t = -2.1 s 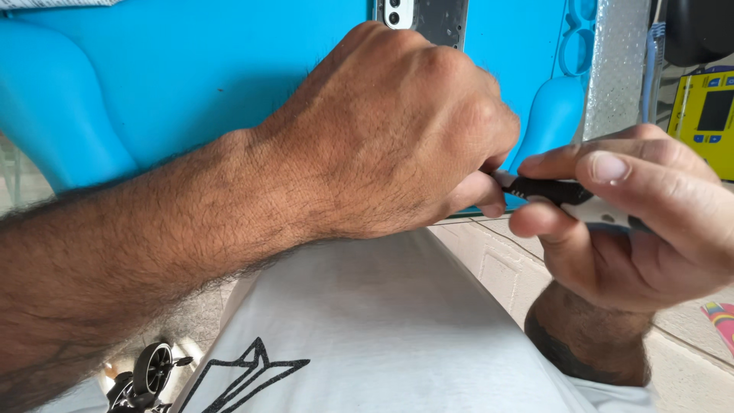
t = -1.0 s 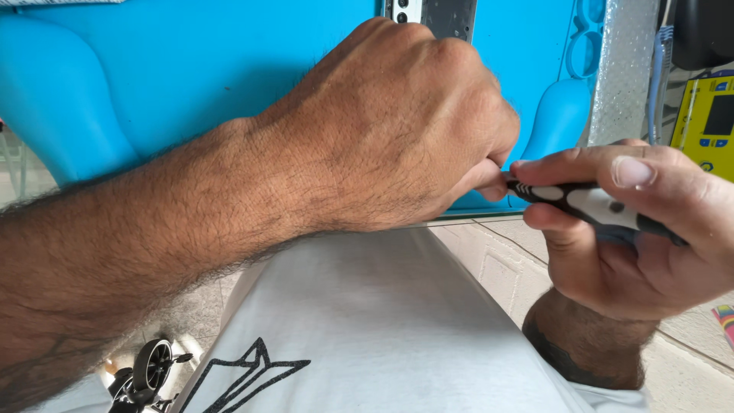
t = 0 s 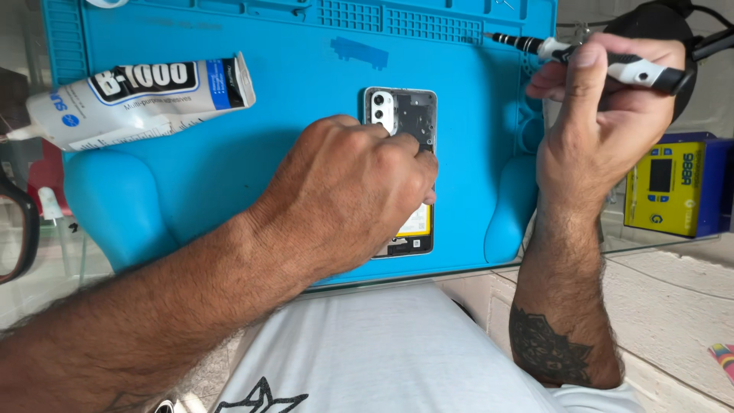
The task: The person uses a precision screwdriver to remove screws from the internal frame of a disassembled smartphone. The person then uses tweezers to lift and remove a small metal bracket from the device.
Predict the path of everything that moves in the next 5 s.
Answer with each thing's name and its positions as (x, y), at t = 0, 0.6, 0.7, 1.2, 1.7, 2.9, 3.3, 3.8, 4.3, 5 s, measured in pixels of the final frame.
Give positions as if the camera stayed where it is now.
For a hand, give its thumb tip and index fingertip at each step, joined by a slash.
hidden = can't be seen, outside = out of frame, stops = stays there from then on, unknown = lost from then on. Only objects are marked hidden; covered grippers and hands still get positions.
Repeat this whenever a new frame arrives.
black and white precision screwdriver: (591, 60) (599, 77) (614, 119) (597, 193) (597, 199) (611, 198) (620, 249) (621, 254) (617, 246) (610, 243)
left hand: (434, 197)/(403, 190) (447, 170)/(399, 167) (448, 122)/(435, 106) (480, 138)/(471, 128) (478, 143)/(459, 133) (462, 184)/(470, 107) (492, 212)/(481, 186) (493, 199)/(480, 198) (487, 194)/(470, 193) (481, 181)/(466, 189)
right hand: (598, 48)/(598, 52) (627, 80)/(624, 67) (647, 132)/(647, 106) (623, 219)/(626, 174) (624, 221)/(622, 177) (648, 217)/(630, 172) (651, 279)/(640, 237) (653, 283)/(647, 236) (646, 271)/(638, 228) (632, 263)/(625, 224)

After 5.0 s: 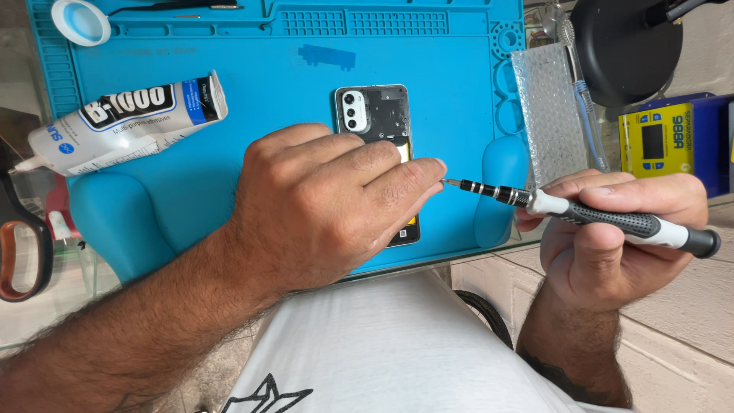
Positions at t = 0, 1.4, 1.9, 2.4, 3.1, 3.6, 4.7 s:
black and white precision screwdriver: (579, 212) (504, 262) (510, 259) (482, 266) (481, 260) (475, 262) (484, 262)
left hand: (439, 164)/(427, 173) (454, 227)/(409, 239) (447, 223)/(405, 241) (456, 266)/(441, 240) (460, 263)/(442, 242) (464, 265)/(442, 246) (451, 263)/(449, 246)
right hand: (598, 229)/(595, 192) (489, 263)/(562, 262) (483, 257)/(553, 227) (494, 283)/(531, 269) (487, 303)/(504, 237) (448, 278)/(503, 251) (485, 264)/(485, 268)

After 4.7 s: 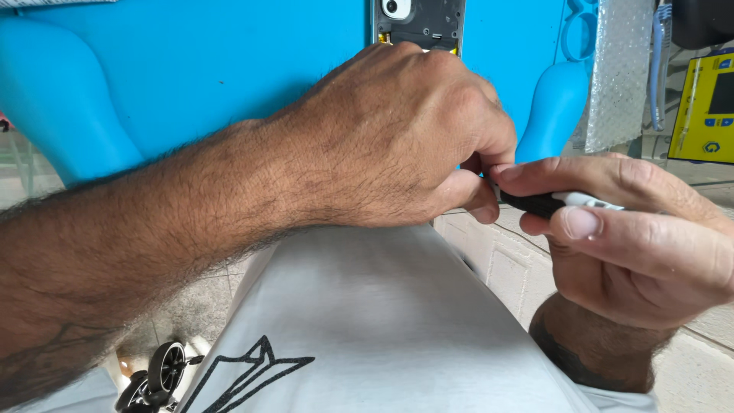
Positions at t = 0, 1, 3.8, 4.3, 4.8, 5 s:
black and white precision screwdriver: (547, 204) (527, 209) (647, 123) (538, 174) (522, 168) (522, 162)
left hand: (494, 206)/(493, 186) (474, 172)/(469, 182) outside (444, 176)/(462, 151) (444, 165)/(454, 155) (443, 164)/(451, 152)
right hand: (540, 209)/(556, 209) (516, 221)/(537, 212) (729, 140)/(707, 99) (517, 203)/(541, 123) (495, 195)/(568, 121) (499, 178)/(529, 112)

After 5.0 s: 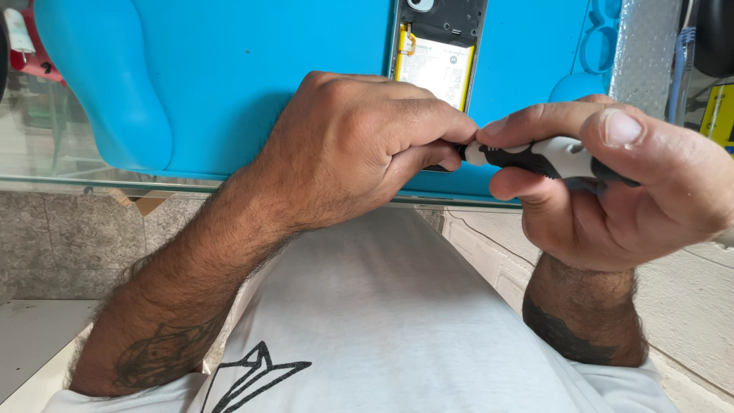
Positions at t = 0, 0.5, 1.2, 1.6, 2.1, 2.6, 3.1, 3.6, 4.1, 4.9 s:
black and white precision screwdriver: (539, 158) (506, 161) (508, 167) (522, 158) (533, 181) (528, 178) (511, 184) (488, 183) (506, 204) (514, 157)
left hand: (461, 152)/(470, 140) (473, 173)/(446, 147) (456, 154)/(455, 149) (458, 159)/(455, 146) (459, 173)/(463, 170) (458, 174)/(458, 166) (449, 169)/(455, 165) (464, 183)/(458, 170) (452, 172)/(456, 157) (432, 149)/(432, 150)
right hand: (515, 174)/(550, 109) (498, 174)/(511, 140) (476, 176)/(526, 128) (481, 163)/(536, 106) (512, 198)/(581, 140) (507, 199)/(575, 135) (509, 199)/(534, 189) (487, 214)/(508, 173) (474, 196)/(493, 158) (471, 169)/(571, 98)

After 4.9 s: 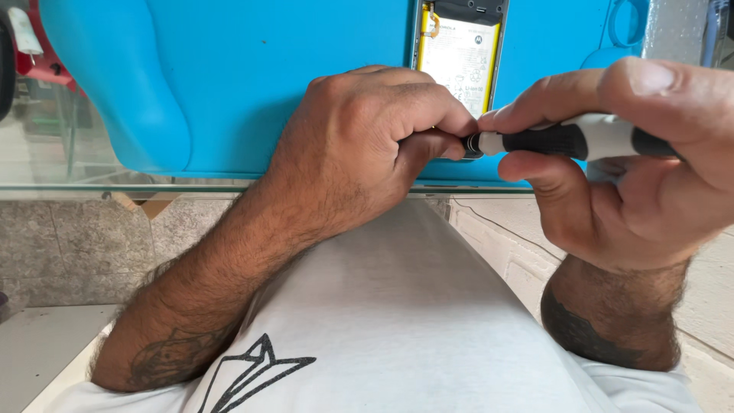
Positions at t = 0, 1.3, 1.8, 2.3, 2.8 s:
black and white precision screwdriver: (557, 141) (510, 166) (545, 155) (588, 140) (528, 141)
left hand: (459, 138)/(460, 138) (461, 150)/(468, 143) (455, 134)/(461, 136) (458, 143)/(467, 136) (415, 139)/(436, 137)
right hand: (505, 156)/(629, 74) (497, 190)/(536, 147) (469, 155)/(552, 130) (518, 180)/(699, 21) (478, 163)/(594, 73)

